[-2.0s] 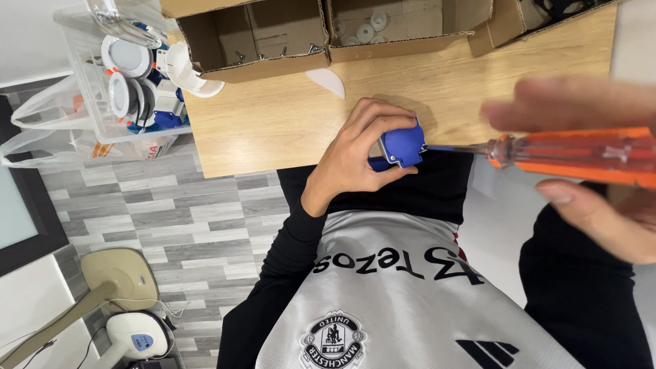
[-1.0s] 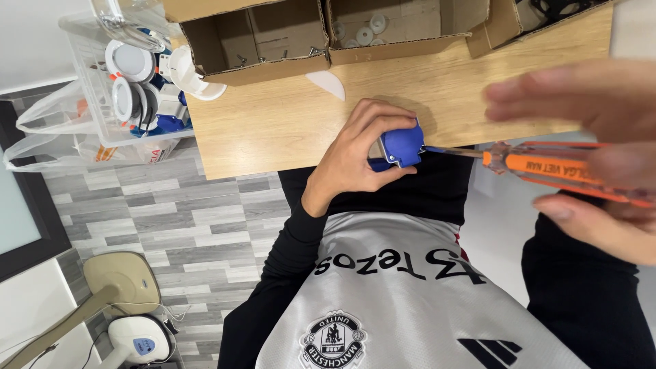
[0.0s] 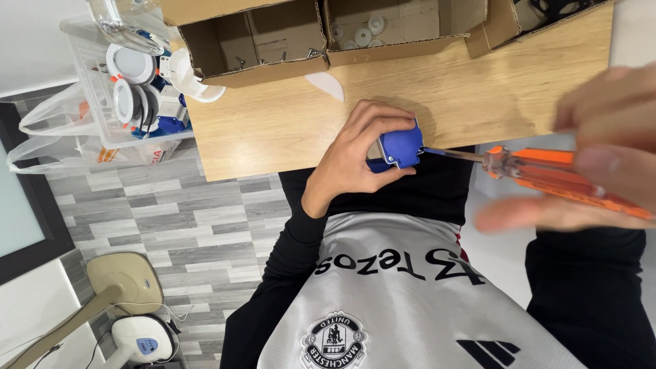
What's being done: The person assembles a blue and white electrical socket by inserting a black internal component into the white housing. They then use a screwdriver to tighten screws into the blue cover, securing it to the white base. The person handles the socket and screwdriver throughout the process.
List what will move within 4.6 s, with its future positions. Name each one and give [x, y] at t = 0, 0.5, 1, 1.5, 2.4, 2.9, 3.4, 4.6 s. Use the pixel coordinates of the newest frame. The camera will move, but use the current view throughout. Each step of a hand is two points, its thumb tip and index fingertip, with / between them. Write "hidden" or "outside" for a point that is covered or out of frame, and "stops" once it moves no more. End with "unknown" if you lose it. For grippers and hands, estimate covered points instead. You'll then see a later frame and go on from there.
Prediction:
orange-handled screwdriver: [538, 172] [543, 176] [538, 177] [531, 174] [534, 165] [518, 163] [527, 167] [575, 135]
right hand: [515, 204]/[582, 163] [564, 189]/[513, 169] [472, 192]/[597, 165] [556, 172]/[487, 162] [564, 164]/[496, 144] [517, 177]/[514, 159] [559, 172]/[495, 151] [624, 160]/[583, 150]

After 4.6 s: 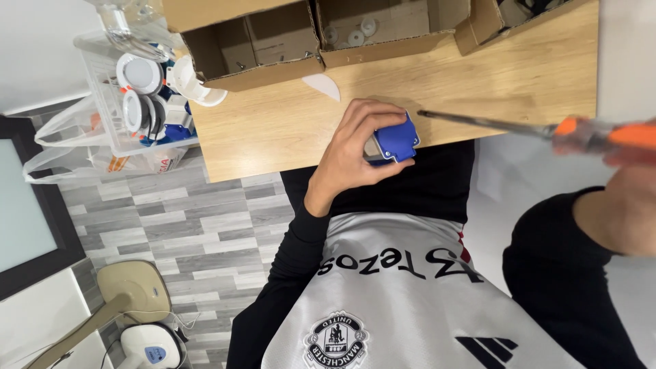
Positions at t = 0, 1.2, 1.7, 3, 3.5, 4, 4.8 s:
orange-handled screwdriver: [569, 134] [421, 93] [404, 90] stops
blue and white socket: [393, 139] [391, 129] [385, 139] [384, 131] [382, 135] [381, 130] [371, 135]
left hand: [415, 165]/[402, 120] [407, 150]/[386, 110] [399, 156]/[383, 114] [395, 156]/[364, 114] [394, 154]/[373, 112] [388, 152]/[367, 100] [387, 151]/[370, 106]
right hand: [618, 157]/[578, 149] [439, 112]/[456, 83] [437, 107]/[452, 87] stops

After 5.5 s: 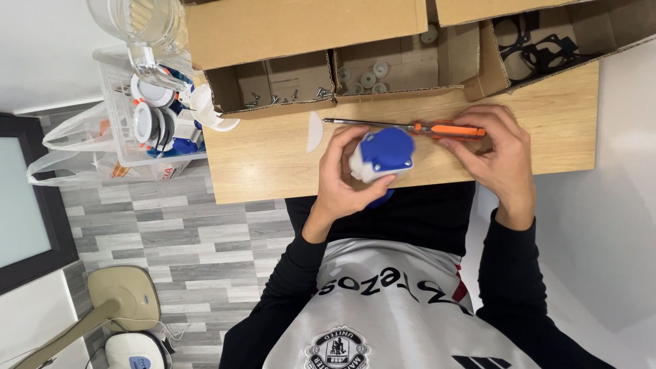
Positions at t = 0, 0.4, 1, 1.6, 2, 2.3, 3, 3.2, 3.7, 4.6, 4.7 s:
blue and white socket: [382, 155] [388, 158] [386, 159] [394, 157] [400, 161] stops
left hand: [394, 175]/[366, 126] [399, 180]/[371, 136] [396, 176]/[374, 136] [398, 175]/[382, 148] [402, 186]/[381, 136] [392, 170]/[396, 143] [395, 177]/[382, 135] [401, 181]/[383, 128] [404, 191]/[385, 132] [401, 195]/[388, 129] [398, 186]/[385, 127]
right hand: [440, 136]/[455, 122] [439, 134]/[455, 121] [441, 136]/[455, 122] [447, 136]/[460, 127] [424, 188]/[422, 122] [404, 177]/[410, 126] [409, 182]/[413, 126] [403, 186]/[407, 140] [404, 180]/[416, 124] stops

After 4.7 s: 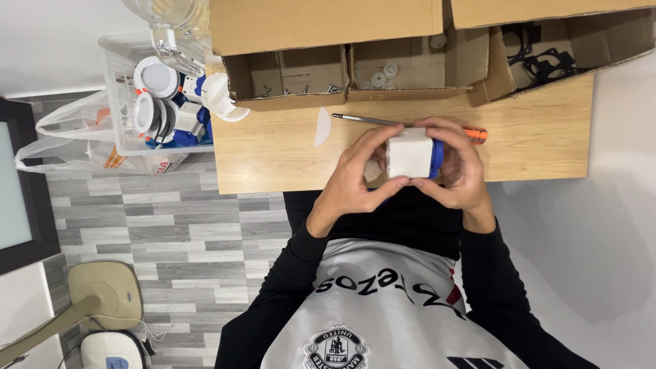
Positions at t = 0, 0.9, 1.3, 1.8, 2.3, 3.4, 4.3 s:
blue and white socket: [413, 155] [404, 155] [359, 162] [177, 181] [193, 125] hidden hidden
left hand: [407, 181]/[398, 123] [407, 176]/[394, 124] [369, 185]/[345, 126] [141, 185]/[168, 148] [179, 116]/[178, 114] outside unknown
right hand: [410, 179]/[429, 127] [412, 178]/[425, 130] [421, 184]/[420, 126] [414, 178]/[401, 146] [398, 170]/[392, 147] [398, 178]/[392, 157] [457, 147]/[450, 140]

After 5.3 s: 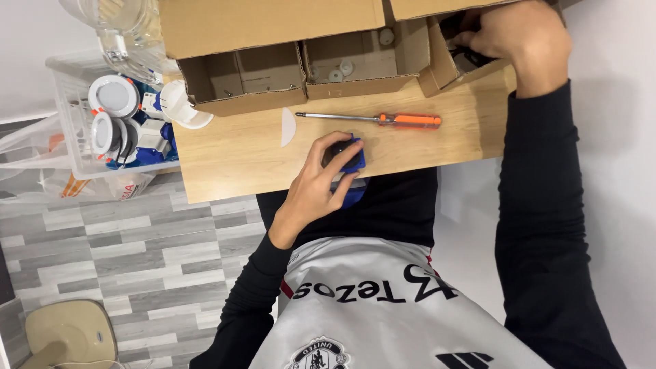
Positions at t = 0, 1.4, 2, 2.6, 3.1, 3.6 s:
black gasket: hidden [371, 157] [352, 157] stops
left hand: [353, 171]/[358, 143] [353, 182]/[348, 155] [340, 171]/[346, 172] [342, 170]/[347, 171] [340, 172]/[349, 171] [341, 175]/[342, 173]
right hand: [460, 38]/[466, 34] [375, 144]/[382, 127] [367, 170]/[367, 154] [364, 168]/[365, 167] [361, 166]/[363, 166] [364, 173]/[367, 171]

